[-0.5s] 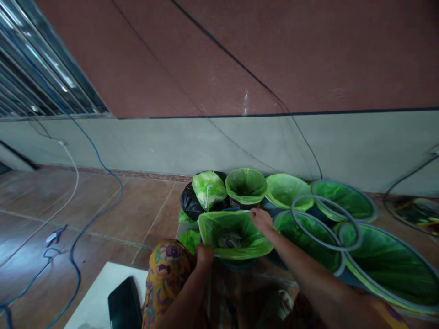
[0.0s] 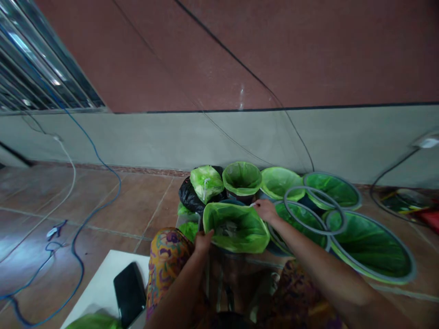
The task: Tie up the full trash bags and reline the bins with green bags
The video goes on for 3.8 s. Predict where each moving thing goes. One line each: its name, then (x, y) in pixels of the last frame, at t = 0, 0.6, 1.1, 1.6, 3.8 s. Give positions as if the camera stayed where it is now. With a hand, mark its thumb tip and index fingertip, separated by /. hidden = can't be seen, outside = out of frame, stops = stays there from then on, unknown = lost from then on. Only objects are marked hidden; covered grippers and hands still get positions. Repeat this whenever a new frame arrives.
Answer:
left hand: (212, 233)/(212, 238) (211, 224)/(211, 227) (218, 203)/(218, 207) (226, 194)/(224, 187) (228, 215)/(235, 210)

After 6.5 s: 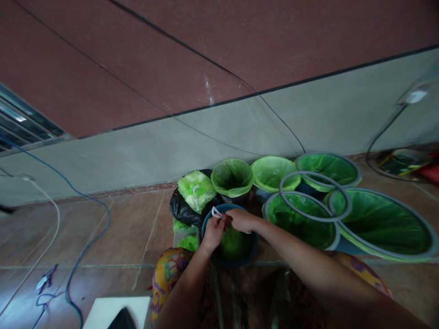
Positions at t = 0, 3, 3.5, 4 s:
filled green drawstring trash bag: (234, 241) (221, 233) (170, 179) (182, 175)
left hand: (227, 216)/(227, 223) (213, 205)/(214, 205) (158, 165)/(159, 166) unknown
right hand: (231, 223)/(227, 226) (223, 224)/(218, 214) (188, 172)/(182, 167) (187, 182)/(189, 171)

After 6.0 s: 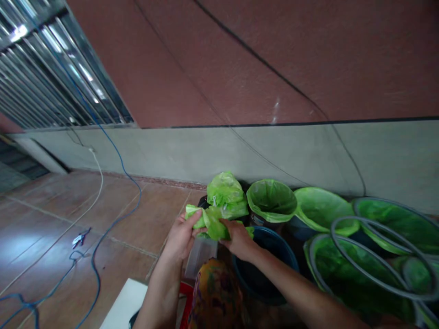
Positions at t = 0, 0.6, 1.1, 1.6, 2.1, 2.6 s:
empty green bin liner: (213, 224) (289, 260) (305, 327) outside outside outside
left hand: (203, 213)/(201, 219) (200, 242)/(196, 234) (272, 289)/(281, 279) (217, 270)/(229, 255) (220, 257)/(227, 249) (243, 260)/(251, 254)

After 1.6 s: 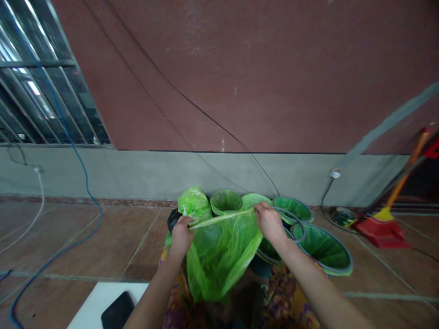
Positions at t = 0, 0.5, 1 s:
empty green bin liner: (221, 251) (223, 263) (225, 259)
left hand: (187, 231)/(195, 222) (189, 226)/(194, 220) (203, 222)/(207, 218)
right hand: (258, 211)/(253, 212) (263, 230)/(260, 216) (253, 218)/(244, 217)

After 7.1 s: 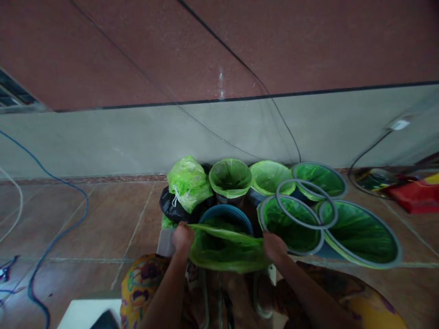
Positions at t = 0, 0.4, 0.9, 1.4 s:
left hand: (186, 227)/(188, 227) (191, 222)/(194, 221) (198, 228)/(199, 211) (206, 218)/(207, 218)
right hand: (268, 240)/(263, 240) (228, 230)/(225, 223) (239, 214)/(238, 215) (244, 222)/(243, 221)

